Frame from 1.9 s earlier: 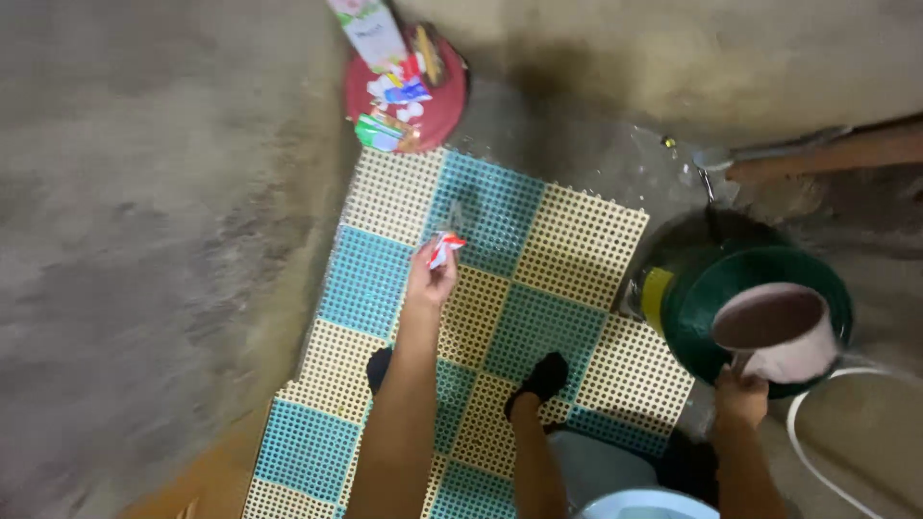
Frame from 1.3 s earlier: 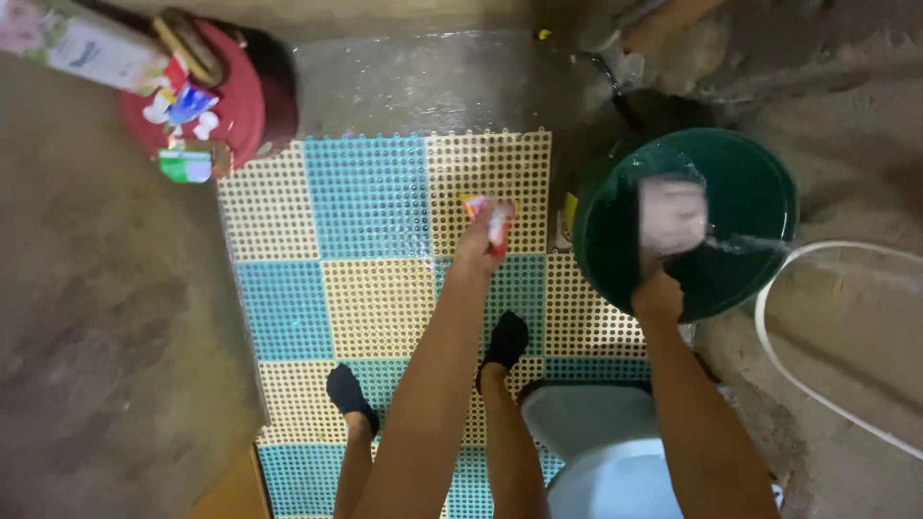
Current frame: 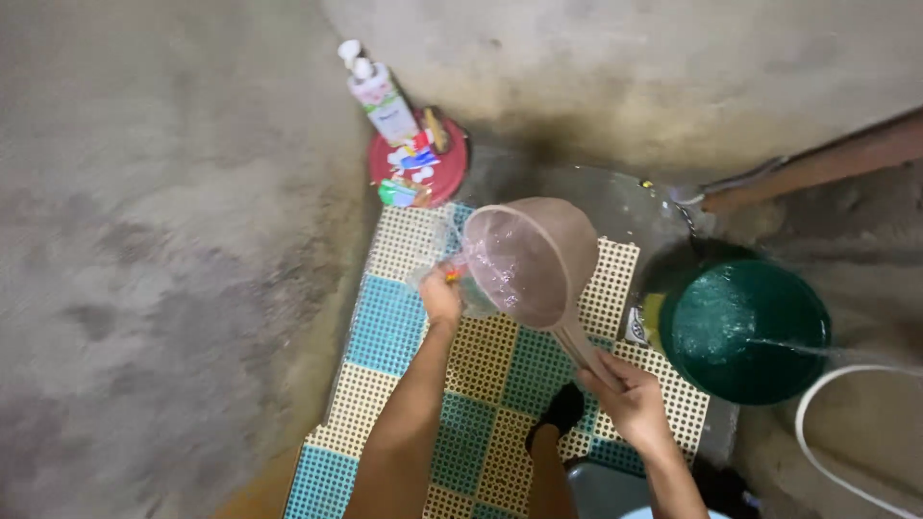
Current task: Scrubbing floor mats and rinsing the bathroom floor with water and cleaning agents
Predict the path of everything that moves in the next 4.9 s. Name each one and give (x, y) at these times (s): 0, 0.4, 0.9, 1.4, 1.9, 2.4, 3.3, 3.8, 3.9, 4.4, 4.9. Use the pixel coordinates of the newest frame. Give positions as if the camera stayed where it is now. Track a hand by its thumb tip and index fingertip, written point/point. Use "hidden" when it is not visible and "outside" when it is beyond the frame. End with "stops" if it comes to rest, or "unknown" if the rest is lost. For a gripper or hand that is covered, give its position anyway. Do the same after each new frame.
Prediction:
pink plastic water dipper: (534, 270) (400, 254) (334, 266) (482, 246) (755, 361) stops
red and white detergent sachet: (454, 271) (410, 277) (381, 286) (422, 282) (548, 277) (528, 287) (414, 298) (450, 288) (444, 270) (420, 217) (409, 204)
bunch of blue and red sachets: (417, 154) (417, 154) (417, 154) (417, 154) (417, 154) (417, 154) (417, 154) (417, 154) (417, 154) (417, 154) (404, 170)
left hand: (450, 269)/(458, 265) (405, 280)/(403, 270) (383, 279)/(377, 289) (413, 273)/(403, 277) (536, 266)/(527, 268) (505, 292)/(512, 277) (423, 289)/(428, 278) (444, 287)/(440, 279) (440, 278)/(437, 273) (411, 226)/(413, 223) (411, 208)/(402, 213)
right hand: (584, 373)/(583, 350) (506, 357)/(510, 330) (475, 366)/(469, 336) (542, 348)/(537, 335) (643, 294)/(611, 299) (563, 272)/(552, 262) (439, 348)/(429, 323) (460, 285)/(460, 275) (454, 268)/(456, 256) (434, 192)/(425, 178) (408, 164)/(395, 158)

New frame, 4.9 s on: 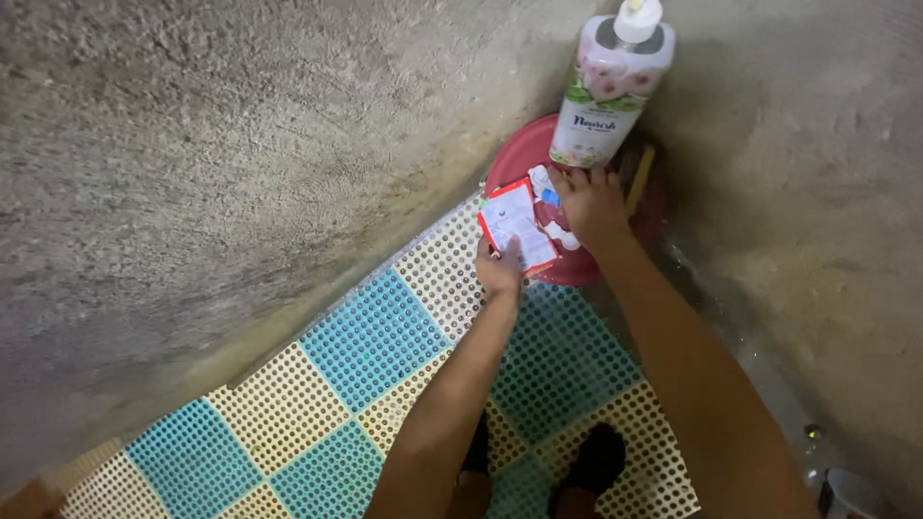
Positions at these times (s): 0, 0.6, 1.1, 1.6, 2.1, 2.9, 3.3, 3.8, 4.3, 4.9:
red and white detergent sachet: (518, 228) (525, 220) (528, 203) (533, 224) stops
wooden scrub brush: (637, 179) (637, 179) (637, 179) (637, 179) (637, 179) (637, 179) (641, 184) (609, 340) (553, 360) (475, 254)
bunch of blue and red sachets: (552, 193) (548, 188) (562, 189) (568, 208) stops
left hand: (517, 238)/(499, 230) (520, 231)/(500, 235) (530, 217)/(498, 206) (569, 235)/(578, 217) (563, 258)/(565, 254) (548, 241)/(550, 237) (560, 206)/(567, 187) (480, 264)/(495, 255) (424, 326)/(442, 284) (421, 324)/(413, 257)
right hand: (566, 191)/(555, 168) (539, 212)/(546, 166) (566, 233)/(570, 200) (624, 265)/(624, 257) (587, 291)/(578, 286) (586, 257)/(594, 236) (623, 206)/(658, 171) (615, 335)/(612, 342) (533, 347)/(560, 361) (494, 240)/(498, 230)

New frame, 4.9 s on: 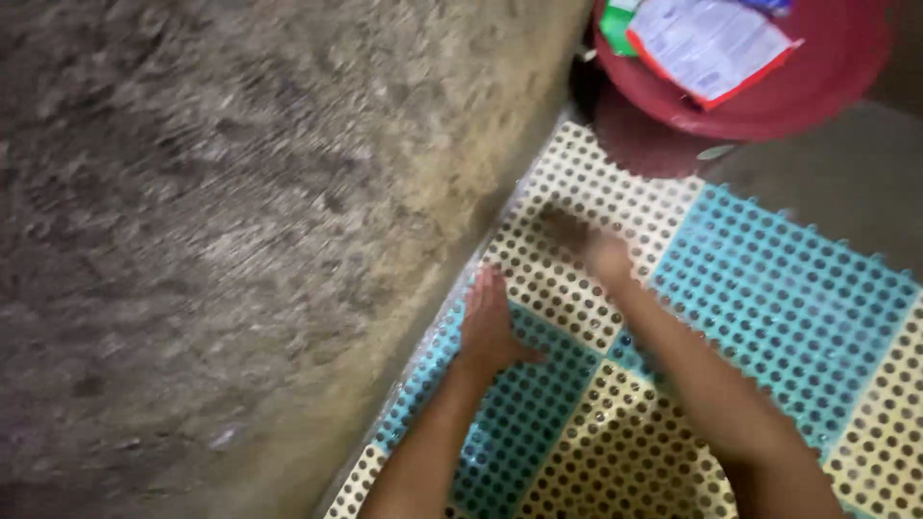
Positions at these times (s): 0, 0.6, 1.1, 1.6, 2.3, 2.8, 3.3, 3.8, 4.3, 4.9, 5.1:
wooden scrub brush: (571, 234) (616, 221) (717, 282) (883, 368) (769, 397) outside outside outside (592, 370) (494, 295) (471, 318)
left hand: (540, 359)/(492, 268) (537, 366)/(495, 269) (615, 359)/(642, 274) (740, 396)/(805, 317) (725, 387)/(786, 319) outside outside outside (580, 348)/(586, 312) (382, 328)/(401, 313) (382, 339)/(408, 327)
right hand: (593, 198)/(587, 191) (602, 233)/(613, 244) (715, 290)/(723, 290) (891, 371)/(909, 372) (849, 432)/(851, 440) outside outside outside (697, 406)/(707, 388) (479, 327)/(483, 314) (464, 341)/(475, 321)

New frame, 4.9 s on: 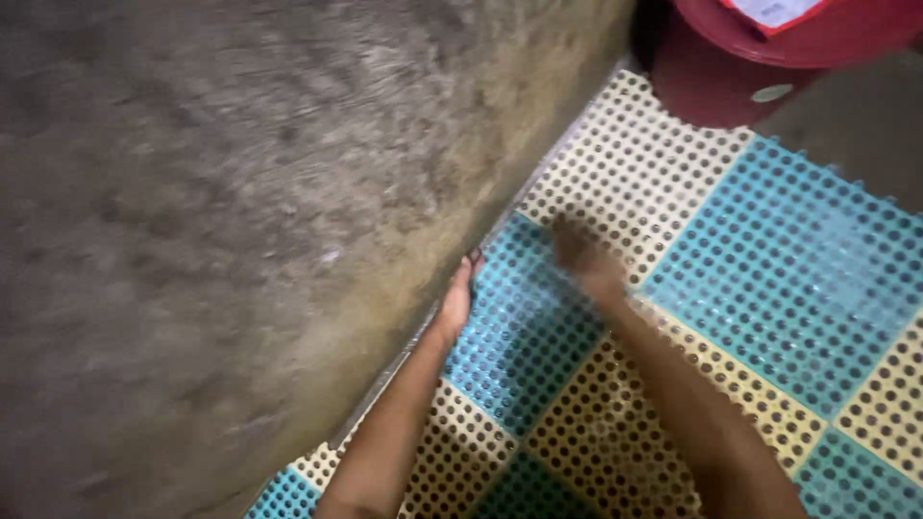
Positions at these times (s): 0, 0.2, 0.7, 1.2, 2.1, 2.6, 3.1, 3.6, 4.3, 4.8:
wooden scrub brush: (573, 245) (551, 264) (535, 293) (810, 406) outside (657, 424) (795, 461) outside (826, 514) outside
left hand: (470, 263)/(485, 253) (468, 275)/(489, 269) (506, 271)/(521, 263) (589, 338)/(611, 313) (627, 363)/(670, 321) (716, 383)/(721, 363) outside (774, 473)/(860, 424) (790, 455)/(825, 396) outside
right hand: (557, 275)/(560, 264) (544, 285)/(555, 266) (527, 302)/(536, 304) (787, 376)/(772, 382) outside (678, 444)/(696, 429) outside outside outside outside

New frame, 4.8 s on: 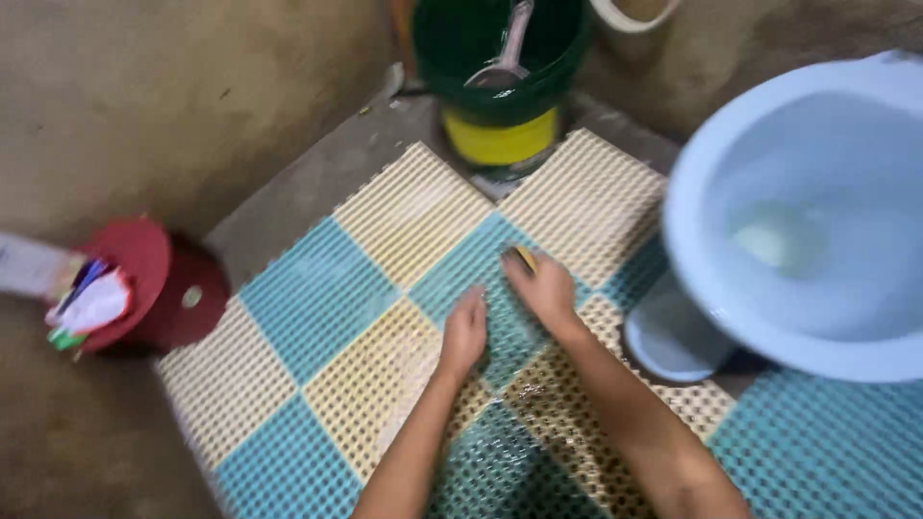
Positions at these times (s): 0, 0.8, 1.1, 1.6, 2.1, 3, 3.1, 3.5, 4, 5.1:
wooden scrub brush: (522, 265) (711, 131) outside (833, 371) (660, 267) (726, 291) (688, 264) (738, 301) (671, 136) (392, 77)
left hand: (483, 305)/(486, 291) (708, 130)/(703, 128) (751, 125)/(752, 120) (784, 199)/(801, 194) (668, 183)/(685, 173) (642, 165)/(658, 153) (637, 172)/(653, 157) (643, 190)/(660, 174) (627, 93)/(630, 98) (397, 83)/(399, 72)
right hand: (507, 263)/(524, 258) (719, 135)/(725, 132) (911, 137)/outside (837, 364)/(869, 372) (646, 272)/(669, 244) (720, 277)/(739, 290) (696, 251)/(702, 266) (728, 283)/(751, 308) (724, 109)/(671, 116) (495, 93)/(502, 84)

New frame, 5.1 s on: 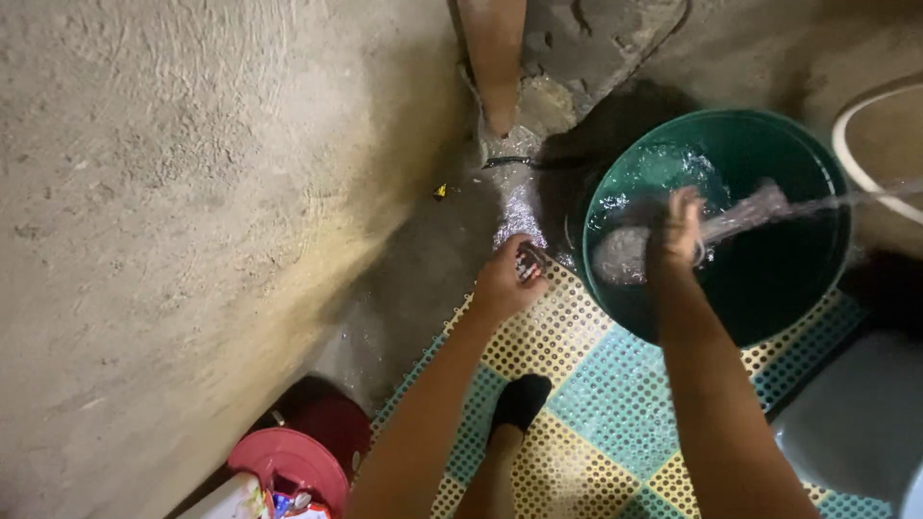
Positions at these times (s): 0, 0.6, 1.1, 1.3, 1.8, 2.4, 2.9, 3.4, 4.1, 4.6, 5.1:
pink plastic water dipper: (649, 248) (640, 208) outside outside outside outside outside (723, 366) outside outside (698, 221)
wooden scrub brush: (529, 262) (530, 300) (771, 422) (857, 462) outside outside (825, 456) (427, 296) hidden hidden hidden
left hand: (544, 283)/(532, 244) (549, 313)/(526, 274) (797, 441)/(784, 391) outside/(898, 465) outside outside (853, 482)/(807, 468) (428, 329)/(387, 295) unknown
right hand: (640, 228)/(643, 201) (679, 242)/(671, 254) outside/(895, 455) outside outside outside outside (689, 403)/(665, 394) (848, 390)/(819, 388) (827, 329)/(800, 333) (694, 260)/(682, 271)

